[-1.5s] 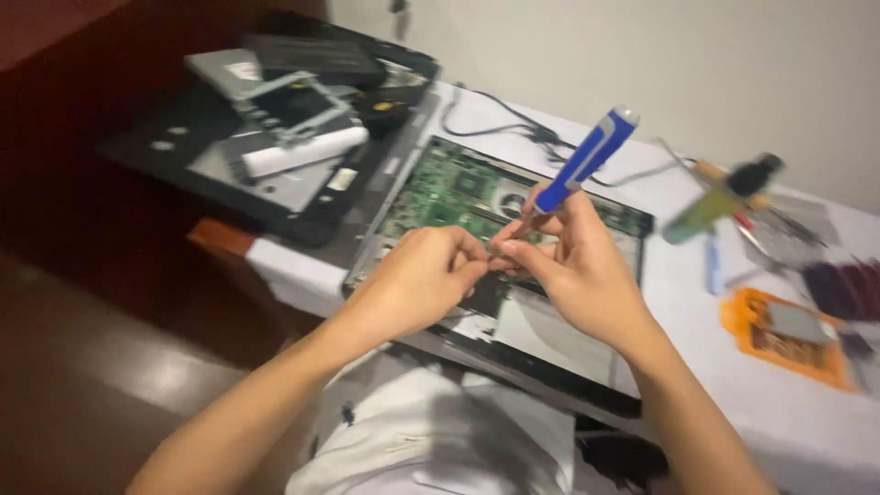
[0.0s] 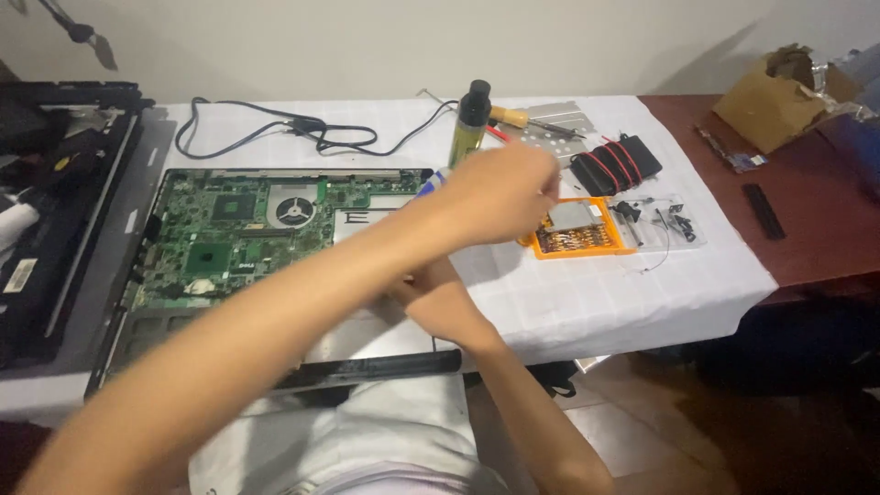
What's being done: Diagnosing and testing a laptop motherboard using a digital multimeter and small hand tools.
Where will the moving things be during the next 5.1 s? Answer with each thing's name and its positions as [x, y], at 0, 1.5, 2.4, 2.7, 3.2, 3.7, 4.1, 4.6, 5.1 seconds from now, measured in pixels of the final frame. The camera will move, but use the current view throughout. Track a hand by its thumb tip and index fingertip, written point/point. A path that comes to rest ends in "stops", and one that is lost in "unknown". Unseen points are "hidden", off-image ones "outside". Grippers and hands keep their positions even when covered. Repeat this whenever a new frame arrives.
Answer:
blue screwdriver: [432, 184] [417, 240] [421, 248] [418, 251] [414, 250] [412, 253] [422, 247] [416, 248] [416, 251]
black laptop speakers with cable: hidden [175, 376] [96, 165] [247, 215] [264, 240] [320, 294] [323, 283] outside outside
left hand: [543, 204]/[544, 203] [113, 404]/[142, 376] [36, 163]/[83, 131] [225, 220]/[240, 199] [268, 265]/[265, 230] [327, 316]/[317, 287] [289, 316]/[316, 270] outside outside
right hand: [382, 275]/[383, 261] [371, 270]/[372, 259] [374, 274]/[375, 262] [369, 275]/[372, 262] [366, 277]/[369, 263] [363, 280]/[365, 266] [374, 272]/[374, 262] stops

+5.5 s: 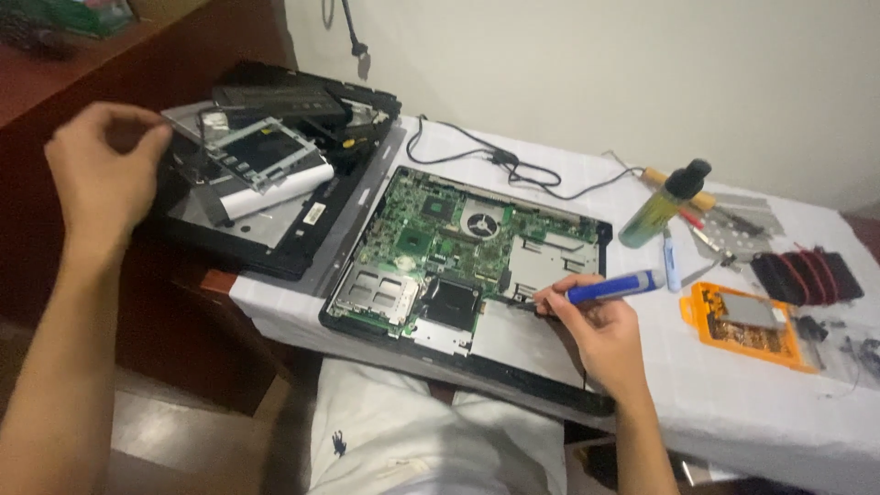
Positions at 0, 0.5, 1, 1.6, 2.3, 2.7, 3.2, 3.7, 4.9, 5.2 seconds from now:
left hand: [163, 129]/[157, 122] [197, 136]/[184, 119] [438, 303]/[433, 268] [413, 268]/[412, 268] [411, 268]/[409, 269] [386, 248]/[398, 250] [398, 256]/[403, 263] [394, 253]/[398, 261] [410, 265]/[405, 272] [415, 274]/[402, 277]

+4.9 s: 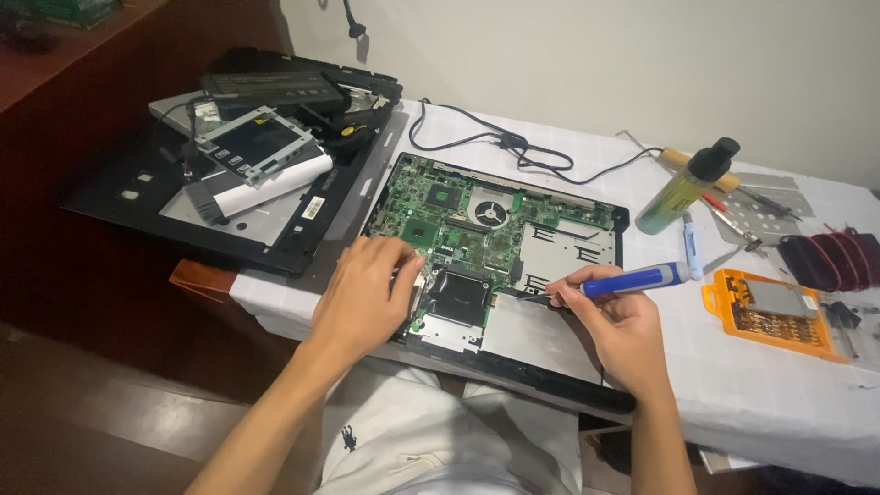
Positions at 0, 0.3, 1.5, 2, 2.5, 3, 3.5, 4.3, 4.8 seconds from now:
blue screwdriver: [619, 282] [619, 282] [618, 284] [623, 283] [631, 276] [631, 258] [663, 273] stops
black digital multimeter: [830, 260] [830, 260] [830, 260] [830, 260] [830, 260] [830, 260] [830, 260] [848, 250] outside
red test lead: [840, 260] [840, 260] [840, 260] [840, 260] [840, 260] [840, 260] [840, 260] [841, 245] [814, 258]
left hand: [418, 261]/[413, 267] [424, 270]/[411, 273] [461, 270]/[443, 249] [506, 243]/[478, 204] [550, 243]/[529, 199] [608, 258]/[611, 235] [572, 255]/[568, 241] stops
right hand: [563, 292]/[564, 282] [565, 292]/[566, 282] [563, 293]/[566, 283] [564, 290]/[565, 280] [561, 287]/[562, 277] [625, 293]/[628, 272] [646, 295]/[652, 307] [787, 249]/[839, 229] outside

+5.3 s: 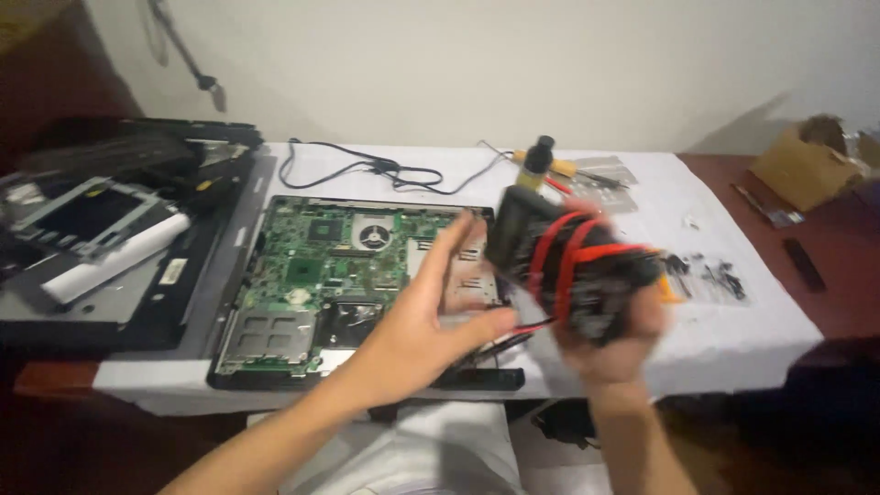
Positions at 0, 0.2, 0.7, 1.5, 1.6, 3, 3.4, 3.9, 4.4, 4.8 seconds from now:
black digital multimeter: [571, 264] [502, 264] [482, 266] [560, 270] [578, 261] [446, 335] [451, 334] [472, 404] [605, 371] [752, 287]
black test probe: [498, 346] [428, 351] [427, 332] [18, 239] [17, 234] [273, 269] stops
red test lead: [564, 261] [494, 265] [498, 265] [226, 217] [251, 224] [325, 326] [329, 303] [307, 287] [497, 292] [561, 237]
left hand: [508, 318]/[478, 221] [443, 316]/[434, 250] [435, 337]/[451, 326] outside outside [481, 362]/[486, 310] [453, 305]/[450, 284] [449, 336]/[498, 289] [435, 316]/[458, 309] [350, 287]/[388, 285]
right hand: [640, 288]/[571, 206] [563, 281]/[505, 207] [548, 243]/[487, 225] [615, 249]/[562, 230] [635, 244]/[587, 222] [530, 274]/[466, 251] [520, 289]/[455, 285] [497, 310]/[465, 327] [614, 261]/[546, 246] [788, 255]/[768, 218]

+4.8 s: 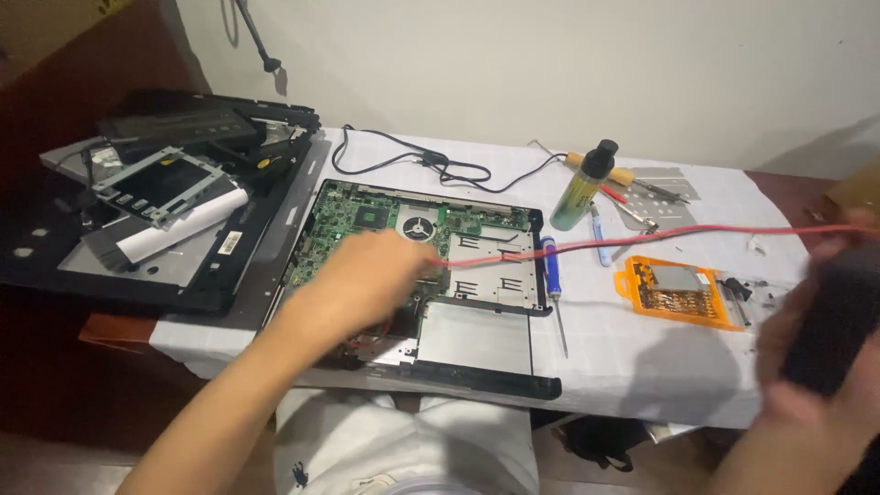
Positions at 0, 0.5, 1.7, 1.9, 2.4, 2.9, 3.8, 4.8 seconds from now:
black digital multimeter: [835, 319] [862, 267] [515, 234] [508, 235] [503, 275] [493, 267] [266, 136] [192, 178]
red test lead: [619, 242] [574, 203] [373, 245] [372, 246] [457, 335] [458, 342] [404, 263] [342, 286]
left hand: [395, 270]/[431, 273] [335, 179]/[339, 179] [497, 244]/[486, 221] [490, 247]/[485, 237] [480, 267]/[458, 282] [478, 267]/[466, 279] [194, 95]/[243, 107] [126, 131]/[192, 121]
right hand: outside/[861, 245] outside [531, 296]/[563, 267] [542, 295]/[567, 265] [572, 260]/[534, 249] [562, 271]/[537, 244] [551, 176]/[520, 210] [387, 249]/[367, 243]

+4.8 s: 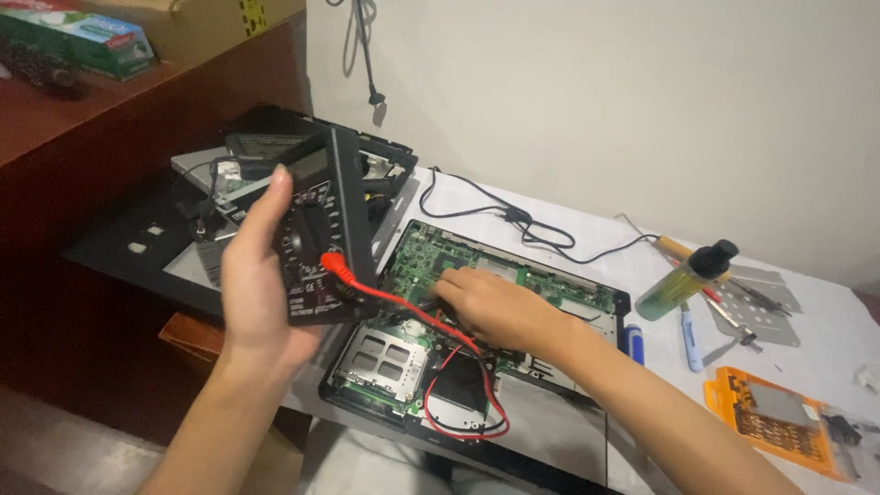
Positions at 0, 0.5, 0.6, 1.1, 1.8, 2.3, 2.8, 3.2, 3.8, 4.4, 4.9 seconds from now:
black digital multimeter: [323, 227] [398, 236] [489, 289] [570, 332] [572, 342] stops
black test probe: hidden hidden hidden hidden [535, 256] [516, 223] [526, 227] [465, 192] [402, 193] [420, 191] [481, 214]
red test lead: [461, 378] [538, 220] [590, 220] [604, 319] [604, 319] [604, 319] [604, 319] [604, 319] [584, 290] [588, 287] [675, 157]
left hand: [281, 176]/[333, 169] [356, 201]/[387, 179] [463, 238]/[471, 239] [577, 309]/[552, 285] [529, 268]/[540, 259] [501, 244]/[509, 232] [515, 251]/[514, 241] [473, 212]/[473, 193] [420, 177]/[405, 179] [446, 198]/[428, 189] [493, 232]/[487, 217]
right hand: [463, 309]/[443, 298] [876, 75]/[855, 64] outside [830, 116]/[830, 87] [552, 259]/[537, 252] [557, 203]/[532, 206] [524, 252]/[522, 238] [641, 313]/[636, 311] [608, 306]/[594, 308] [601, 268]/[591, 275] [737, 162]/[736, 168]

